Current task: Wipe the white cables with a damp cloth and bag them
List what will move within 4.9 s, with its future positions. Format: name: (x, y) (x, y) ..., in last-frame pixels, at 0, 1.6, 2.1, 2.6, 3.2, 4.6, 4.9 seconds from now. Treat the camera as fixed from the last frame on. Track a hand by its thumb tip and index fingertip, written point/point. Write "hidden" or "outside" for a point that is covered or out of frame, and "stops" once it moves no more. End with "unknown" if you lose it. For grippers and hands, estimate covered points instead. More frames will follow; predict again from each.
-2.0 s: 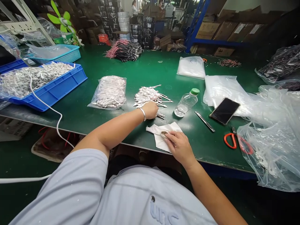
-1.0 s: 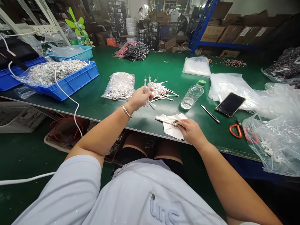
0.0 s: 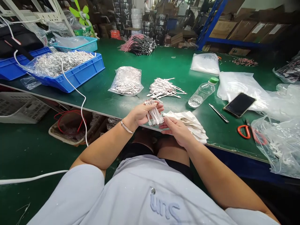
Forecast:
bunch of short white cables: (154, 113) (146, 107) (146, 107) (146, 108) (147, 108) (154, 110) (152, 110)
left hand: (157, 104)/(158, 103) (145, 103)/(147, 100) (145, 103)/(147, 101) (146, 104)/(146, 100) (146, 104)/(147, 102) (155, 105)/(156, 102) (152, 105)/(154, 102)
right hand: (163, 118)/(159, 122) (210, 188)/(196, 161) unknown

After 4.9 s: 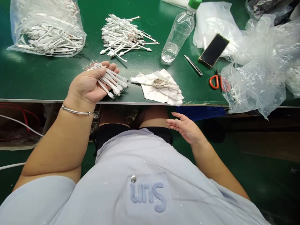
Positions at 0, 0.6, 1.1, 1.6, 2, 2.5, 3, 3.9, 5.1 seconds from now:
bunch of short white cables: (109, 78) (116, 76) (117, 79) (130, 107) (129, 112) (128, 113) (128, 115) (132, 112) (115, 81)
left hand: (106, 70)/(106, 63) (114, 68)/(115, 62) (114, 71)/(117, 64) (131, 96)/(134, 91) (128, 101)/(131, 95) (126, 102)/(129, 96) (126, 104)/(128, 98) (128, 103)/(133, 96) (123, 81)/(128, 70)
right hand: (174, 119)/(172, 113) (182, 125)/(184, 117) (175, 122)/(172, 118) (142, 119)/(141, 120) (145, 118)/(145, 122) (140, 115)/(140, 121) (135, 126)/(134, 127) (137, 123)/(134, 124) (136, 113)/(133, 122)

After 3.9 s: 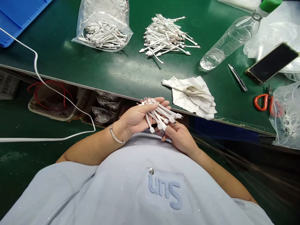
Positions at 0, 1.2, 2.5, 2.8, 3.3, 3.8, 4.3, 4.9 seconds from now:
bunch of short white cables: (159, 114) (154, 81) (154, 103) (152, 105) (154, 104) (155, 105) stops
left hand: (158, 105)/(164, 99) (162, 82)/(171, 73) (150, 102)/(148, 114) (151, 104)/(148, 112) (152, 104)/(149, 112) (152, 104)/(149, 107) (143, 93)/(143, 97) (146, 95)/(142, 99)
right hand: (163, 126)/(157, 126) (163, 116)/(156, 123) (146, 113)/(142, 115) (145, 115)/(141, 118) (147, 112)/(143, 117) (148, 114)/(146, 120) (149, 114)/(142, 117) (147, 117)/(141, 118)

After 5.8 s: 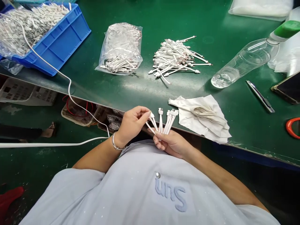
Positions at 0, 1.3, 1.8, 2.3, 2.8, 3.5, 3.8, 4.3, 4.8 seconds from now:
single short white cable: hidden (167, 93) (194, 120) stops
left hand: (152, 113)/(150, 114) (162, 79)/(158, 75) (153, 123)/(144, 133) (166, 126)/(162, 135) (168, 129)/(163, 136) (165, 128)/(163, 134) (167, 130)/(163, 136) (168, 128)/(167, 136) (174, 132)/(172, 135)
right hand: (155, 133)/(149, 131) (156, 127)/(151, 127) (157, 129)/(150, 129) (155, 134)/(151, 142) (162, 131)/(154, 142) (163, 127)/(152, 140) (163, 127)/(152, 140) (163, 131)/(153, 143) (163, 142)/(166, 153)

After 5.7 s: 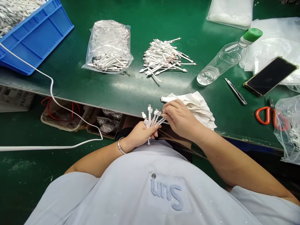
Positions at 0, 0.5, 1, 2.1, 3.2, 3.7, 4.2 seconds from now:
bunch of short white cables: (152, 122) (152, 122) (153, 125) (155, 127) (120, 78) (115, 62) hidden
left hand: (162, 125)/(159, 133) (161, 125)/(162, 130) (148, 114)/(164, 126) (165, 130)/(168, 135) (117, 66)/(116, 66) (117, 55)/(114, 52) (110, 52)/(117, 55)
right hand: (163, 114)/(163, 118) (183, 102)/(178, 112) (176, 126)/(169, 143) (155, 138)/(152, 146) (156, 138)/(151, 138) (158, 139)/(153, 140) (193, 148)/(188, 152)

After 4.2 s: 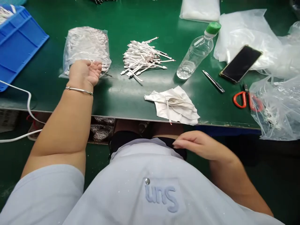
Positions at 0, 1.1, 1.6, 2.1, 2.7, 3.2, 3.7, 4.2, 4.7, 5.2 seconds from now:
folded stained white cloth: (180, 103) (180, 103) (180, 103) (180, 103) (177, 102) (220, 93) (265, 51) (219, 30) (250, 20) (171, 101)
clear plastic bottle with green cap: (197, 52) (197, 52) (197, 52) (197, 52) (197, 52) (197, 52) (197, 52) (194, 56) (209, 49) (200, 52)
left hand: (86, 59)/(94, 61) (157, 109)/(159, 109) (158, 110)/(160, 109) (157, 109)/(159, 108) (164, 98)/(168, 98) (161, 107)/(161, 105) (159, 109)/(161, 106) (159, 110)/(161, 108) (160, 113)/(164, 108) (161, 113)/(163, 110)
right hand: (177, 142)/(174, 146) (173, 133)/(170, 133) (175, 136)/(170, 135) (176, 131)/(175, 131) (176, 106)/(175, 104) (252, 76)/(230, 79) outside/(287, 40) (203, 34)/(216, 26) (235, 22)/(242, 16) (181, 97)/(174, 101)

